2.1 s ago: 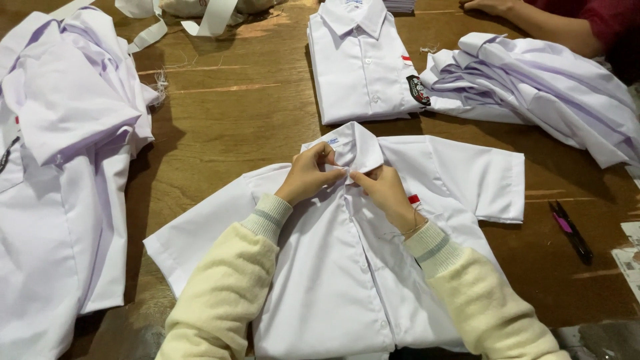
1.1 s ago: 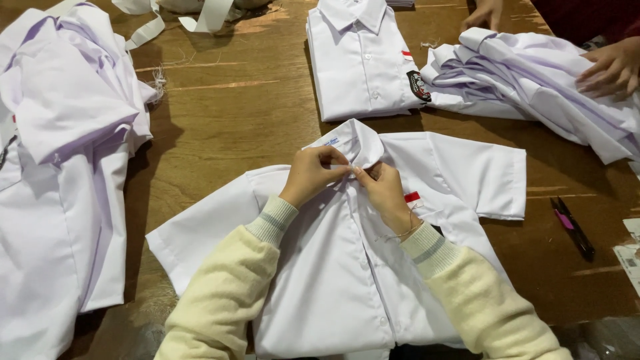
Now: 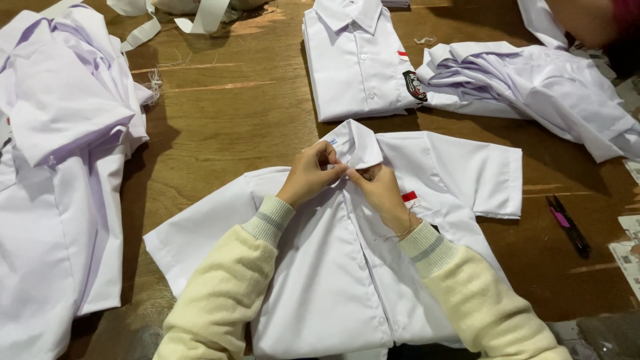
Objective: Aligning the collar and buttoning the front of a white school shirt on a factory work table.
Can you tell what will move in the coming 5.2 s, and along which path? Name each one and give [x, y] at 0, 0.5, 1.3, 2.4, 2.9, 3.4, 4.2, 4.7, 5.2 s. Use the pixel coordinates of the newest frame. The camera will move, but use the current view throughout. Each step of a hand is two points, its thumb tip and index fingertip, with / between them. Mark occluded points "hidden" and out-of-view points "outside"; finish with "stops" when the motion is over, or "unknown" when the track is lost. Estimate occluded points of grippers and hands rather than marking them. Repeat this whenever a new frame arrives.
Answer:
left hand: [345, 170]/[334, 165] [338, 172]/[334, 168] [342, 171]/[346, 164] stops
right hand: [340, 167]/[346, 169] [341, 176]/[355, 181] [344, 178]/[355, 176] stops

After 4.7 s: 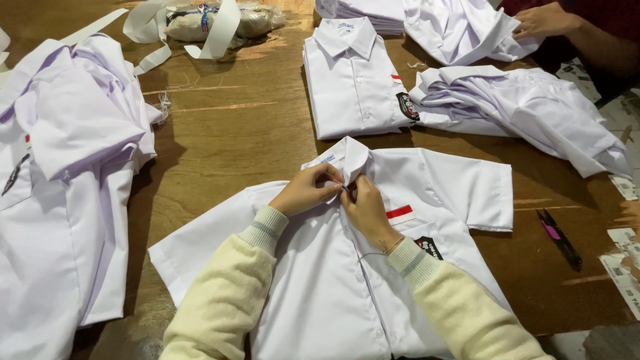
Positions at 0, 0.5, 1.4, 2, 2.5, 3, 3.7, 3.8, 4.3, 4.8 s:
left hand: [341, 189]/[342, 181] [341, 191]/[344, 181] [338, 180]/[341, 172] [336, 180]/[339, 173] [334, 178]/[335, 171] [336, 180]/[337, 174] stops

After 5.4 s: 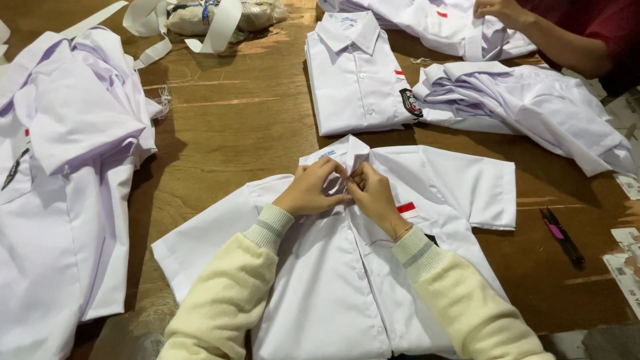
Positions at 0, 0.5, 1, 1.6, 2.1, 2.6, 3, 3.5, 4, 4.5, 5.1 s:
left hand: [350, 201]/[345, 179] [343, 186]/[341, 181] [344, 186]/[340, 179] [342, 181]/[337, 179] [338, 182]/[333, 176] [338, 188]/[334, 177] [337, 193]/[338, 182] [343, 186]/[340, 177] [342, 182]/[337, 174] stops

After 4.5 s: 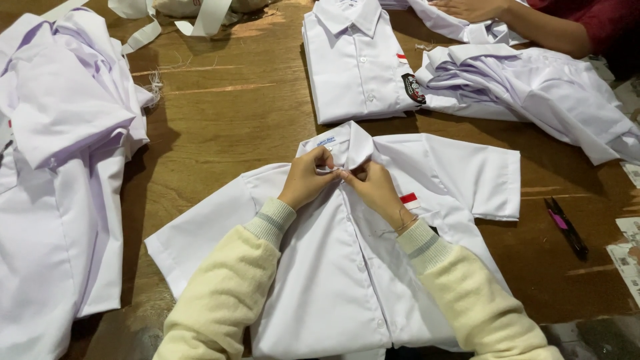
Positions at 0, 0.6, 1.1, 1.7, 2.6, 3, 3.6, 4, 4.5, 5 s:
left hand: [344, 173]/[331, 166] [340, 175]/[333, 163] [336, 179]/[335, 162] [334, 180]/[336, 161] [331, 179]/[333, 159] [328, 182]/[334, 155] stops

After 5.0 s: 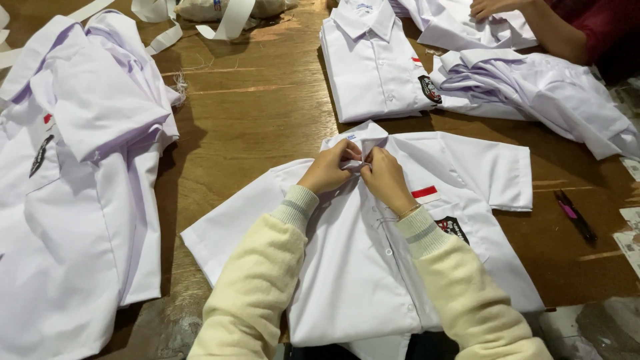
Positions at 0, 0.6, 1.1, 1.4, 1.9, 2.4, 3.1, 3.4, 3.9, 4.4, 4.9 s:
left hand: [350, 174]/[362, 154] [354, 174]/[361, 157] [351, 174]/[353, 156] [351, 173]/[353, 152] [352, 173]/[354, 150] [359, 173]/[357, 147] [368, 168]/[364, 166] [369, 172]/[363, 158] [364, 173]/[361, 168] [364, 173]/[358, 170] [360, 166]/[361, 167]

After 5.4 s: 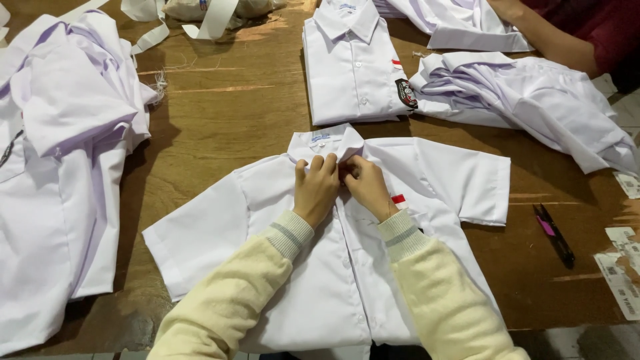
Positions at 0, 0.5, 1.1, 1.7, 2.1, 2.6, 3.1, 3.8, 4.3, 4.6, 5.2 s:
left hand: [332, 168]/[333, 172] [330, 170]/[326, 173] [329, 169]/[321, 171] [328, 169]/[322, 166] [328, 169]/[322, 166] [328, 170]/[322, 166] [325, 172]/[324, 167] [322, 163]/[319, 157] [322, 164]/[319, 161] [312, 149]/[305, 151] [315, 151]/[310, 151]
right hand: [344, 174]/[341, 166] [336, 172]/[339, 168] [331, 172]/[338, 167] [331, 175]/[334, 169] [336, 173]/[335, 170] [334, 175]/[335, 170] [355, 160]/[357, 146] [335, 164]/[336, 158] [325, 166]/[331, 168] stops

